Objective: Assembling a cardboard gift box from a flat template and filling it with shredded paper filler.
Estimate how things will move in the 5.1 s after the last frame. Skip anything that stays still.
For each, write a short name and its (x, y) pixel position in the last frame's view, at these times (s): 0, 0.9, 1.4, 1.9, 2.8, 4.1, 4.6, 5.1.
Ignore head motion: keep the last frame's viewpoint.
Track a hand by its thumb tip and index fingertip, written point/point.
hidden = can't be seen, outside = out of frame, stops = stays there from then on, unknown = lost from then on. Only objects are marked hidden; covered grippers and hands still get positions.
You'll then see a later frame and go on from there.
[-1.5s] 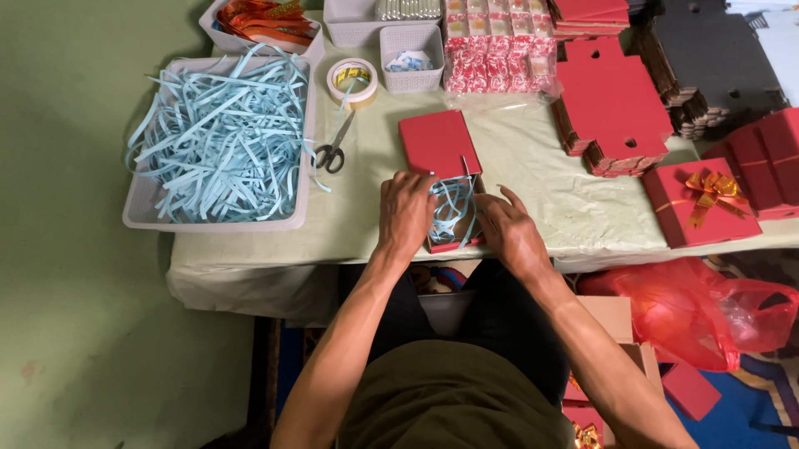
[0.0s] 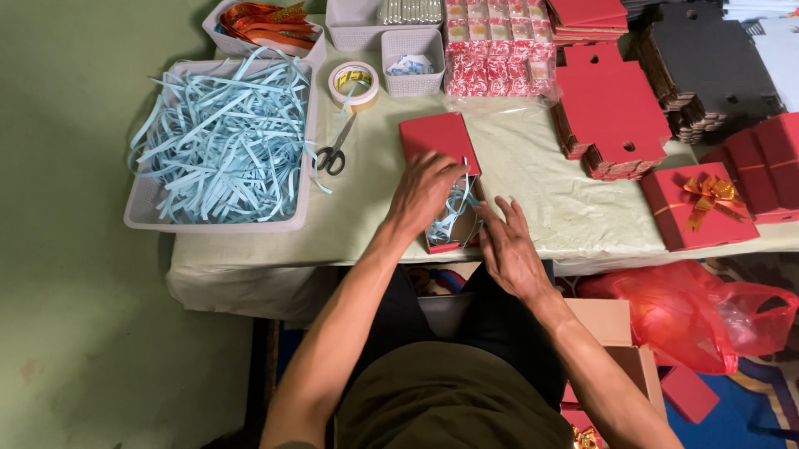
small bunch of light blue shredded paper: (452, 211) (453, 219) (453, 218) (458, 220) (468, 220) (447, 206) stops
left hand: (456, 177)/(466, 173) (465, 187)/(474, 186) (457, 186)/(472, 184) (467, 182)/(477, 186) (473, 197)/(478, 192) (445, 244)/(431, 245) (440, 229)/(437, 214) (444, 225)/(445, 225)
right hand: (478, 231)/(475, 205) (478, 233)/(474, 227) (476, 242)/(472, 231) (474, 240)/(470, 227) (466, 245)/(471, 234) (452, 237)/(468, 239) (466, 228)/(473, 223) (462, 236)/(460, 222)

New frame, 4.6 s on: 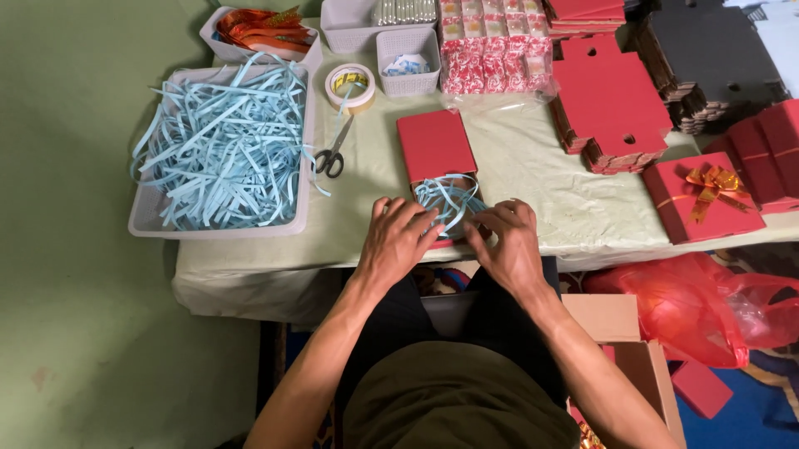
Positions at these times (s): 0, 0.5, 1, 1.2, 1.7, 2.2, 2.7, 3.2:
left hand: (441, 229)/(437, 214) (446, 224)/(446, 224) (442, 215)/(449, 208) (445, 205)/(447, 187) (446, 214)/(445, 198) (447, 216)/(444, 194) (445, 206)/(442, 187) (442, 251)/(440, 229)
right hand: (467, 227)/(474, 222) (463, 235)/(461, 221) (454, 241)/(454, 232) (447, 238)/(468, 196) (436, 243)/(461, 194) (433, 240)/(459, 193) (438, 245)/(461, 187) (444, 271)/(460, 212)

